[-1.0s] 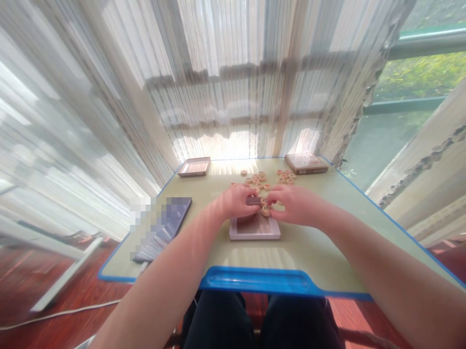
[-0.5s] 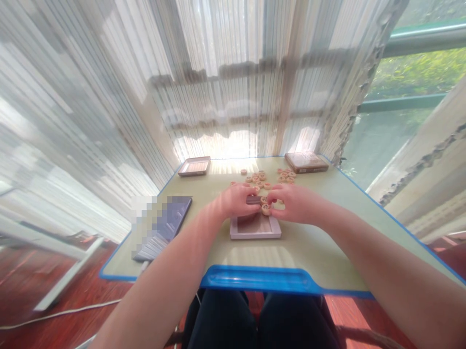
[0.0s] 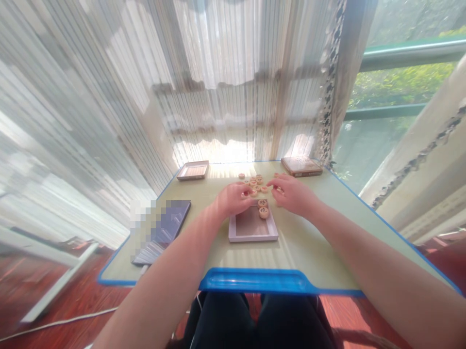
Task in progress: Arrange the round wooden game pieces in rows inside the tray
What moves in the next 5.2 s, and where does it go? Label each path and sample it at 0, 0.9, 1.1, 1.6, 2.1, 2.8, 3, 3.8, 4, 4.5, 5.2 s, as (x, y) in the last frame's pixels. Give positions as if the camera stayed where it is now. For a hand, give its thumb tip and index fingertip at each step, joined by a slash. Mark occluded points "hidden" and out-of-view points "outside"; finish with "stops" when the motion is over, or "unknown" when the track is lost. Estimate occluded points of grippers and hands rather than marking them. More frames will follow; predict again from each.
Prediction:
round wooden game piece: hidden hidden hidden (275, 192) (268, 191) (257, 217) (257, 217) (260, 217) (262, 215) stops
left hand: (250, 200)/(253, 197) (242, 196)/(247, 198) (240, 193)/(245, 196) (239, 189)/(241, 186) (240, 190)/(239, 186) (242, 195)/(243, 192) (241, 196)/(245, 194) (234, 195)/(244, 193) stops
right hand: (274, 190)/(267, 188) (270, 185)/(268, 189) (273, 188)/(272, 190) (274, 190)/(276, 190) (268, 193)/(266, 188) (259, 218)/(256, 217) (259, 218)/(255, 220) (263, 217)/(259, 219) (266, 215)/(262, 217) (264, 213)/(266, 214) (260, 206)/(259, 201)

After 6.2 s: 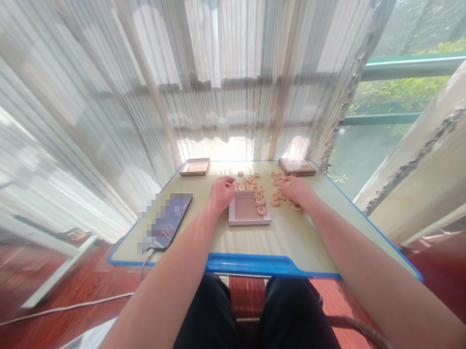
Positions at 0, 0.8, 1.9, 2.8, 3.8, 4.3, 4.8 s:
left hand: (231, 186)/(235, 182) (229, 187)/(236, 187) (234, 182)/(237, 189) (243, 185)/(244, 187) (238, 197)/(245, 196) stops
right hand: (280, 183)/(285, 182) (279, 182)/(274, 180) (285, 183)/(279, 182) (293, 185)/(287, 183) (279, 185)/(276, 188) (294, 187)/(287, 186) (286, 186)/(290, 192)

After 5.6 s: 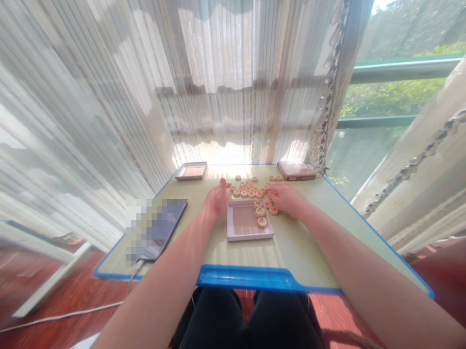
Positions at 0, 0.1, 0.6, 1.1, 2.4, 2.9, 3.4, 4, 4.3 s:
left hand: (223, 177)/(232, 186) (225, 178)/(235, 189) (232, 180)/(239, 195) (234, 182)/(240, 196) (225, 178)/(234, 191) (227, 179)/(236, 193) (229, 179)/(236, 191) stops
right hand: (270, 191)/(265, 190) (274, 190)/(266, 188) (290, 193)/(282, 188) (284, 206)/(280, 206) (281, 189)/(276, 188) (283, 191)/(278, 188) (287, 191)/(281, 187) (293, 210)/(298, 205) (296, 220)/(302, 218)

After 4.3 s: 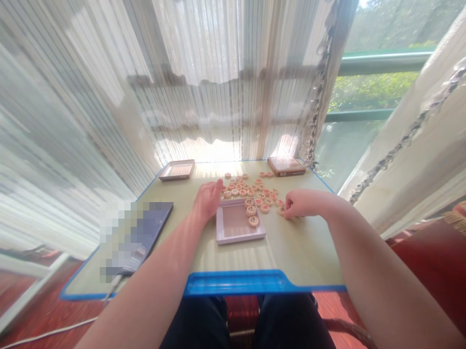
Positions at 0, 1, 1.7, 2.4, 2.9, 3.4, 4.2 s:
round wooden game piece: (282, 210) (274, 205) stops
right hand: (288, 218)/(294, 216) (272, 209)/(276, 206) (270, 188)/(266, 189) (278, 185)/(270, 184) (281, 186)/(277, 186) (275, 201)/(274, 200) (270, 208)/(273, 203)

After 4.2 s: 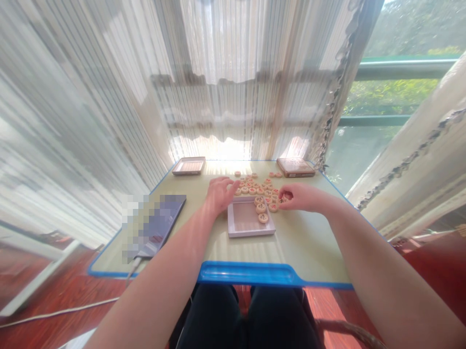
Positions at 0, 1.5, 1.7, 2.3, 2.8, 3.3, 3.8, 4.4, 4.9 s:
round wooden game piece: (282, 202) (263, 215) stops
left hand: (238, 182)/(238, 187) (237, 198)/(239, 199) (238, 199)/(239, 199) (238, 195)/(239, 195) (236, 189)/(247, 190) (235, 189)/(241, 195) (237, 189)/(243, 194) (242, 184)/(242, 196) (234, 181)/(237, 191)
right hand: (280, 207)/(283, 202) (265, 220)/(262, 215) (265, 209)/(259, 209) (266, 206)/(258, 206) (265, 203)/(260, 202) (268, 193)/(264, 196) (267, 194)/(264, 197) (272, 191)/(268, 193) (271, 190)/(265, 187)

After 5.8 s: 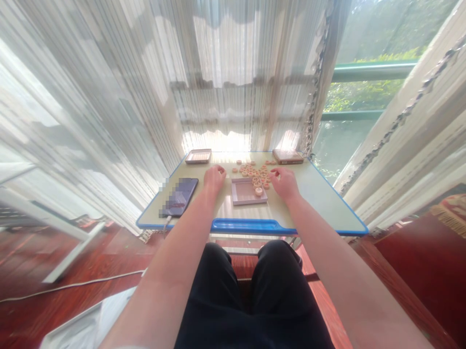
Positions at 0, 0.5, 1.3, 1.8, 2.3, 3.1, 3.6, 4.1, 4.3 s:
left hand: (225, 174)/(225, 173) (248, 175)/(247, 170) (254, 177)/(254, 174) (249, 175)/(251, 175) (236, 184)/(238, 177) (235, 183)/(239, 181) stops
right hand: (271, 175)/(269, 174) (266, 178)/(261, 175) (253, 183)/(255, 178) (255, 181)/(256, 178) (248, 201)/(249, 198) (246, 205)/(244, 204) (255, 202)/(247, 200) (257, 200)/(254, 203) (258, 200)/(256, 204)

